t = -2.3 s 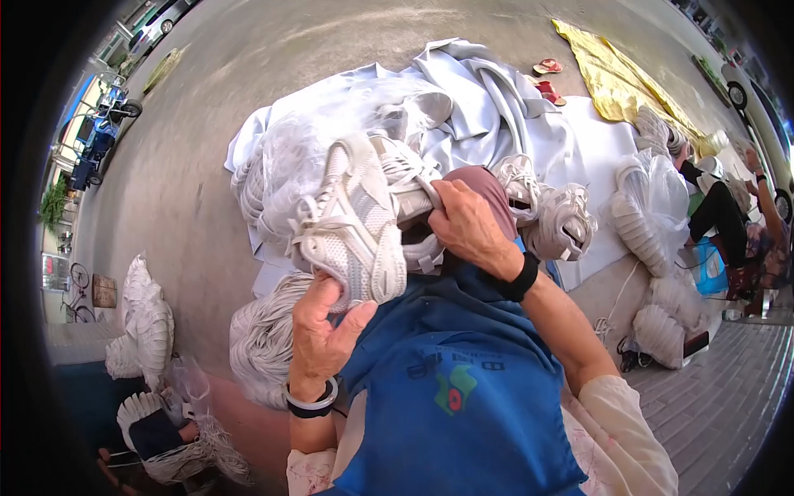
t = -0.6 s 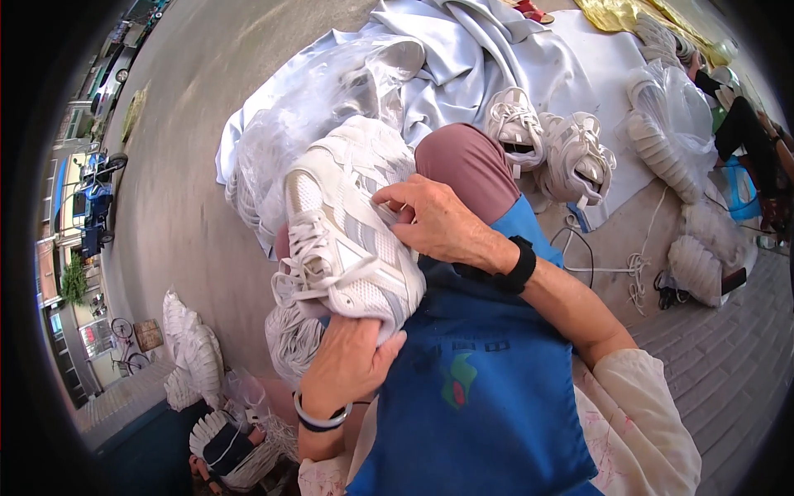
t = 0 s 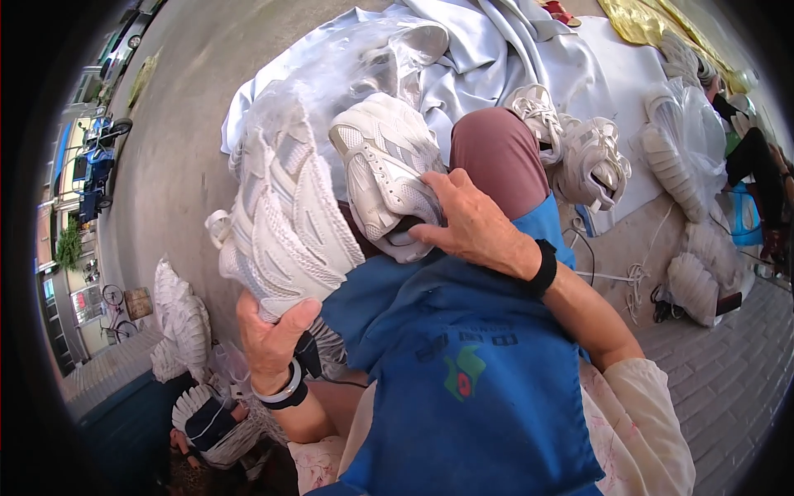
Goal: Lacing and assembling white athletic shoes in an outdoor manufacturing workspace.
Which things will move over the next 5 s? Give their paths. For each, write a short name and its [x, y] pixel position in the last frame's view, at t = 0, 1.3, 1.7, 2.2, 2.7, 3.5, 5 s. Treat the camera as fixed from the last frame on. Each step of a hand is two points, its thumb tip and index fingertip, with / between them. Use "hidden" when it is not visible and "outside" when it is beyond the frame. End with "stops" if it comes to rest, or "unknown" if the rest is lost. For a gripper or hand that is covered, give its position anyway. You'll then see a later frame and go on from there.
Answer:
stack of laced white shoe uppers: [283, 217] [358, 196] [383, 189] hidden hidden hidden hidden
white mesh shoe upper stack: [388, 174] [483, 82] [470, 125] [374, 220] [377, 197] [371, 190] [385, 203]
left hand: [314, 301]/[302, 265] [400, 291]/[383, 258] [423, 286]/[410, 264] [318, 251]/[336, 218] [415, 259]/[343, 197] [391, 249]/[374, 195] [284, 341]/[276, 346]
right hand: [424, 229]/[430, 185] [506, 173]/[494, 130] [510, 175]/[494, 152] [464, 247]/[426, 183] [460, 241]/[431, 178] [439, 221]/[429, 171] [320, 436]/[233, 240]

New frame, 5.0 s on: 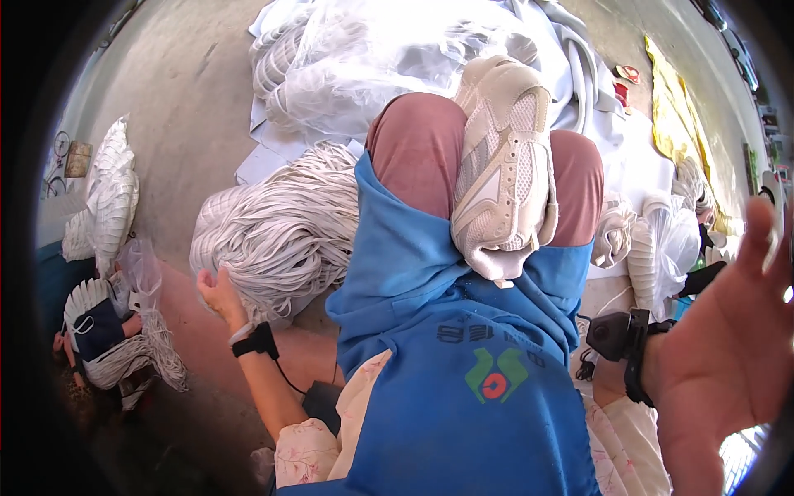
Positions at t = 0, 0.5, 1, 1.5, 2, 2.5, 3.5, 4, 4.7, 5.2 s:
bundle of white shoelaces: [283, 233] [283, 226] [274, 216] [290, 269] [282, 432] [284, 299] [292, 226] [293, 218] [280, 240] [280, 240]
single flat white shoelace: hidden hidden hidden hidden hidden hidden [543, 179] [664, 232] [651, 237] [493, 197]
left hand: [221, 263]/[207, 265] [236, 247]/[228, 258] [246, 269]/[224, 263] [250, 233]/[219, 203] [290, 268]/[237, 221] [323, 253]/[288, 199] [224, 240]/[203, 229] [229, 239]/[216, 240] [520, 292]/[514, 263] [501, 218]/[471, 159]

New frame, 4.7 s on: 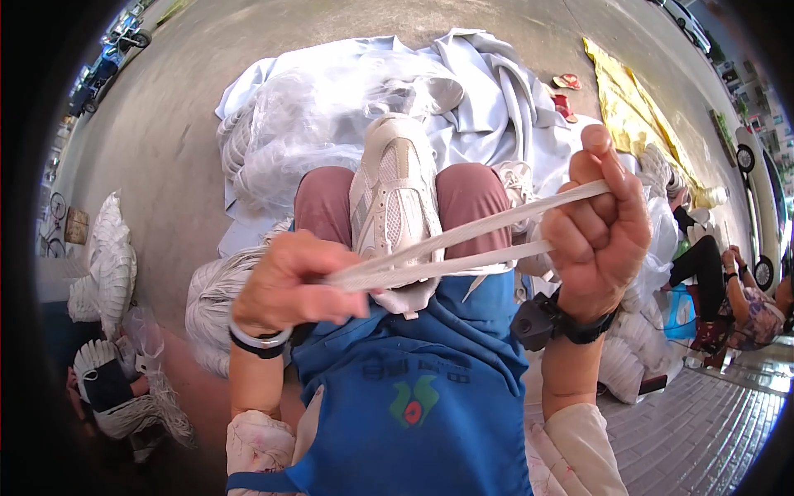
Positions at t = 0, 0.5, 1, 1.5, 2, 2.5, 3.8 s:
single flat white shoelace: [453, 246] [385, 245] [362, 252] [385, 259] [408, 243] [376, 249] [400, 241]
left hand: [340, 314]/[360, 295] [393, 261]/[359, 218] [366, 264]/[341, 221] [360, 275]/[347, 242] [283, 239]/[314, 246] [258, 225]/[271, 211] [257, 267]/[264, 225]
right hand: [613, 154]/[600, 136] [422, 272]/[439, 237] [413, 277]/[417, 242] [460, 268]/[461, 239] [559, 203]/[546, 195] [502, 236]/[498, 219] [560, 193]/[549, 181]

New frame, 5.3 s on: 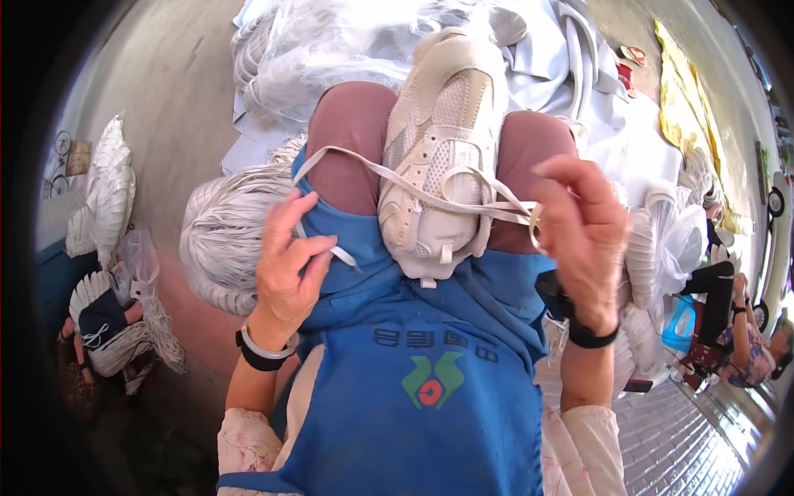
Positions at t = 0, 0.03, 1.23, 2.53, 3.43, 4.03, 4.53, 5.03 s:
single flat white shoelace: [447, 205] [447, 206] [422, 216] [463, 225] [467, 233] [474, 233] [405, 161] [394, 203]
left hand: [319, 247]/[324, 231] [316, 242]/[320, 228] [380, 248]/[408, 211] [419, 145]/[419, 130] [429, 163]/[418, 152] [433, 155]/[433, 141] [391, 161]/[391, 154] [335, 177]/[347, 128]
right hand: [555, 187]/[550, 171] [529, 188]/[525, 174] [459, 237]/[486, 233] [485, 169]/[483, 163] [466, 169]/[464, 167] [501, 160]/[502, 140] [434, 174]/[424, 158] [421, 211]/[411, 200]

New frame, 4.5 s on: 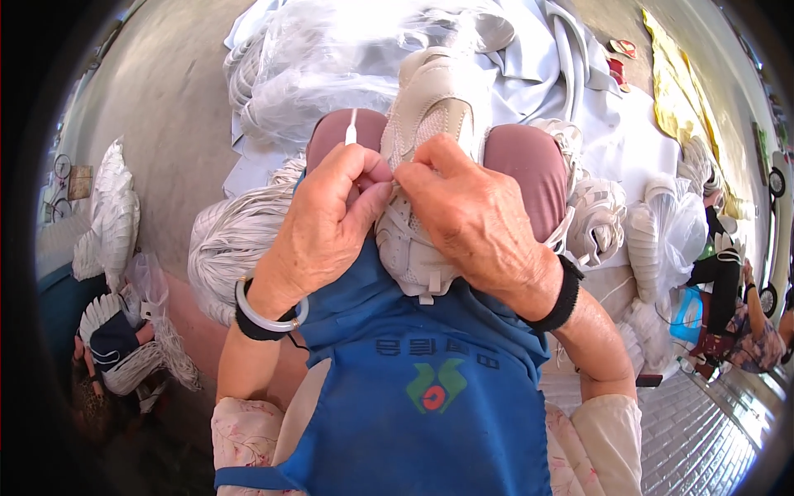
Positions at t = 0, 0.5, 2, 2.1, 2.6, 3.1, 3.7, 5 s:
single flat white shoelace: [397, 186] [387, 228] [391, 223] [392, 223] [293, 223] [274, 219] [268, 218] [425, 226]
left hand: [383, 187]/[383, 180] [330, 208]/[339, 159] [389, 246]/[400, 243] [394, 248]/[405, 244] [77, 264]/[80, 245] unknown
right hand: [426, 195]/[414, 182] [414, 234]/[404, 224] [403, 245]/[392, 232] [405, 240]/[395, 226] [571, 174]/[546, 156] [589, 298]/[553, 278] outside [413, 249]/[420, 207]

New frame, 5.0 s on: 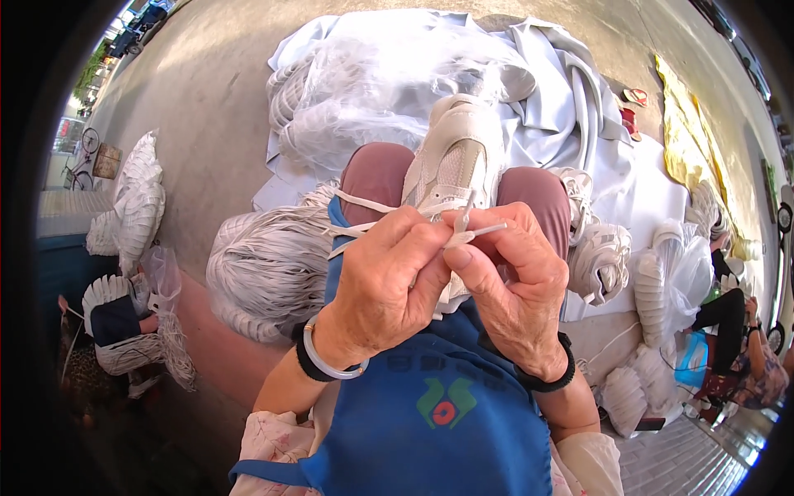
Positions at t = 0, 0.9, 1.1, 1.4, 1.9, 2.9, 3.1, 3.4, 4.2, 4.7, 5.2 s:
white mesh shoe upper stack: [455, 192] [455, 192] [454, 203] [455, 202] [441, 201] [451, 205] stops
single flat white shoelace: [453, 236] [457, 203] [460, 205] [459, 203] [441, 196] [449, 203] [451, 203] stops
left hand: [454, 250]/[460, 223] [223, 219]/[229, 186] [433, 280]/[408, 213] [440, 266]/[412, 206] [428, 266]/[394, 201] [400, 235]/[402, 224] [416, 215]/[414, 193] [417, 209]/[415, 201] [392, 184]/[393, 180] [406, 219]/[410, 217] [408, 182]/[405, 182]
right hand: [442, 253]/[451, 220] [754, 348]/[767, 320] [550, 269]/[566, 243] [471, 273]/[491, 259] [450, 262]/[475, 247] [500, 218]/[497, 198] [507, 192]/[505, 185] [506, 194]/[504, 186] [531, 210]/[540, 194] [527, 231]/[527, 225] [510, 220]/[514, 222]

